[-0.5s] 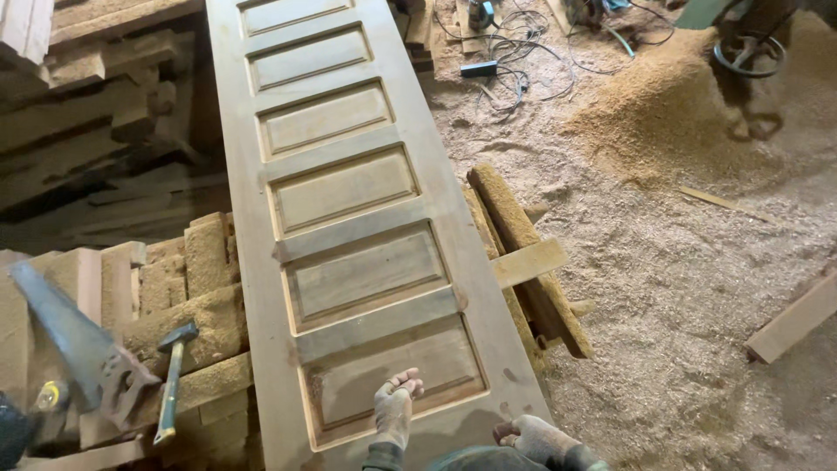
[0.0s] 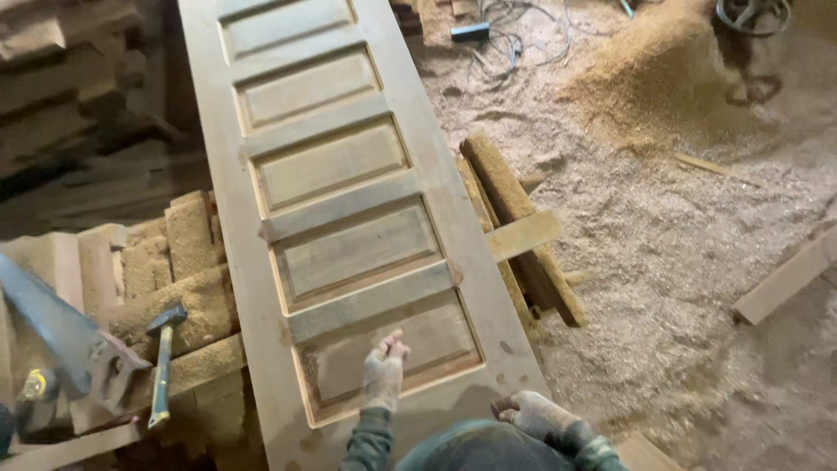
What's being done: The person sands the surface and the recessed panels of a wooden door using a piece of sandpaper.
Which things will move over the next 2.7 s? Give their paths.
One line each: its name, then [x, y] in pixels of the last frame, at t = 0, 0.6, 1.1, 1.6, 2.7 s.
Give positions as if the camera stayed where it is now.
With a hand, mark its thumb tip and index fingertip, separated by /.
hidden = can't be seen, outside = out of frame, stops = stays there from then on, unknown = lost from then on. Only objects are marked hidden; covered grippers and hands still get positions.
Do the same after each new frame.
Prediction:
small folded piece of sandpaper: [502, 406] [453, 246] [416, 185] [418, 196] [404, 189]
left hand: [397, 345]/[398, 330] [348, 250]/[318, 253] stops
right hand: [499, 413]/[494, 416] [435, 262]/[440, 246] [411, 217]/[401, 189] [410, 218]/[404, 203] [391, 214]/[385, 196]

